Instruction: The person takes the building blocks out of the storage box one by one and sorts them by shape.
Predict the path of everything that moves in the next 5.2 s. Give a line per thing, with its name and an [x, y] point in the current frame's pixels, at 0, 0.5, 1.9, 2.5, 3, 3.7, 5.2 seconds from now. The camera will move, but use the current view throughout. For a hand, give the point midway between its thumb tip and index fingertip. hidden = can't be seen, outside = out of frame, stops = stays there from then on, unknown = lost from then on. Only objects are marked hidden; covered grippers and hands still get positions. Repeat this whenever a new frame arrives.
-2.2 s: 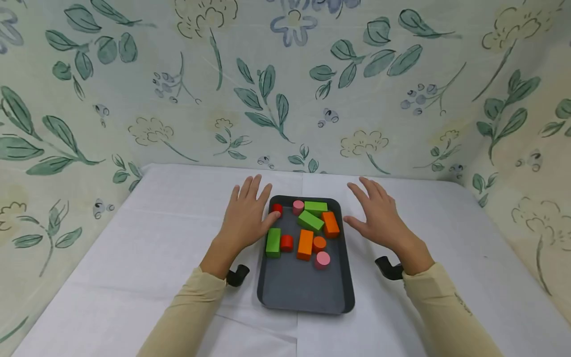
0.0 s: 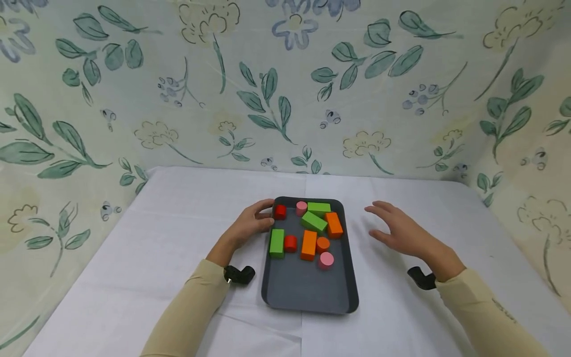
orange cylinder block: [323, 245] [323, 245] [323, 244] [323, 243] [329, 230] [358, 205] [353, 205]
right hand: [373, 223] [362, 219] [324, 246] [324, 247] [330, 231] [361, 204] [356, 205]

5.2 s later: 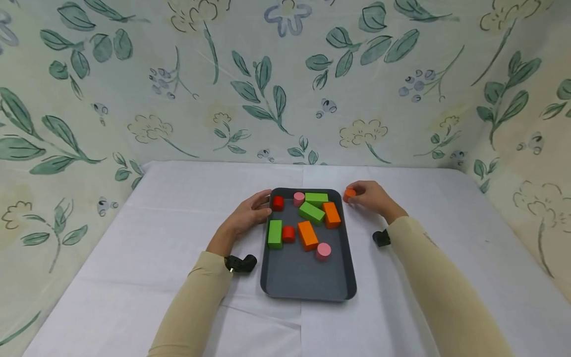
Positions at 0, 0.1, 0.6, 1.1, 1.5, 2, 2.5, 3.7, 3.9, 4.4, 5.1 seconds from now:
pink cylinder block: [323, 251] [323, 251] [323, 251] [323, 251] [323, 251] [323, 251] [323, 251] [325, 241] [329, 234] [356, 205] [369, 193]
right hand: [353, 196] [353, 195] [353, 196] [352, 185] [316, 191] [322, 228] [329, 250] [327, 246] [332, 238] [357, 207] [372, 192]

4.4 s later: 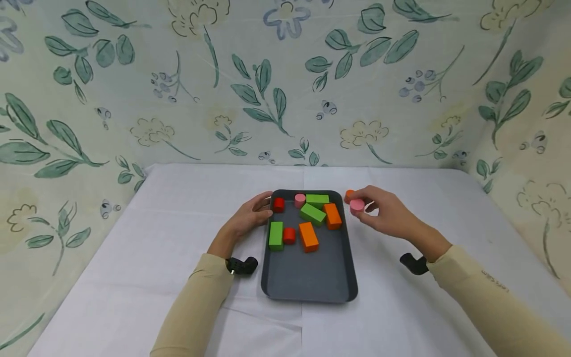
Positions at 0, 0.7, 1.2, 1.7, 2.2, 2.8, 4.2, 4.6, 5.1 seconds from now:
pink cylinder block: [357, 206] [370, 194] [365, 195] [363, 198] stops
right hand: [357, 208] [373, 193] [369, 194] [367, 197] [365, 199] [366, 181] [295, 240] [293, 239] [290, 229]

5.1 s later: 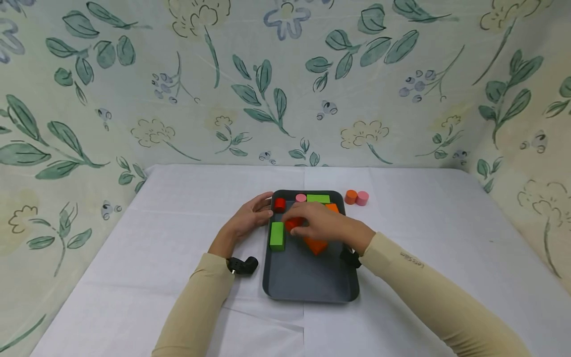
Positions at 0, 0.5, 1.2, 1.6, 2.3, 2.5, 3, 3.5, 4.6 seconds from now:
red cylinder block: [292, 225] [297, 213] [349, 188] [381, 181] [382, 191] [379, 197] [375, 198] stops
right hand: [291, 229] [298, 215] [352, 190] [384, 181] [387, 190] [383, 195] [379, 198] [377, 198] [333, 179]

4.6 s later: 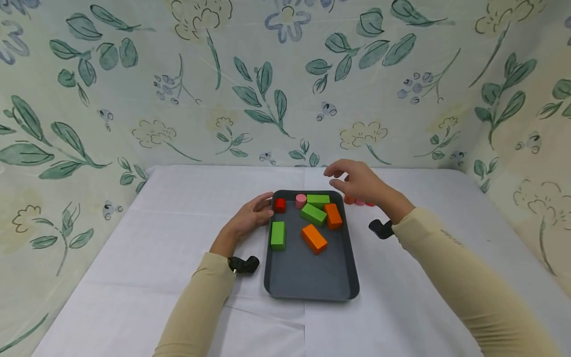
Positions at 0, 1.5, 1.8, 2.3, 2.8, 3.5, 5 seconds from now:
red cylinder block: [280, 205] [281, 205] [281, 207] [284, 212] [297, 199] [335, 181] [389, 200]
right hand: [333, 179] [288, 205] [288, 209] [289, 216] [298, 202] [338, 184] [392, 201]

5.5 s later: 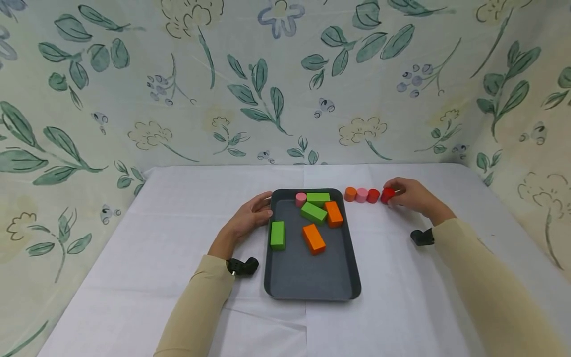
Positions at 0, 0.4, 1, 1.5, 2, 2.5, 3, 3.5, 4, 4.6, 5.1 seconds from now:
pink cylinder block: [300, 199] [300, 199] [300, 199] [300, 199] [300, 199] [300, 199] [300, 201] [299, 204] [294, 210] [290, 204] [341, 192]
right hand: [391, 195] [390, 194] [388, 196] [387, 196] [373, 173] [318, 191] [306, 203] [302, 205] [295, 210] [289, 206] [341, 192]

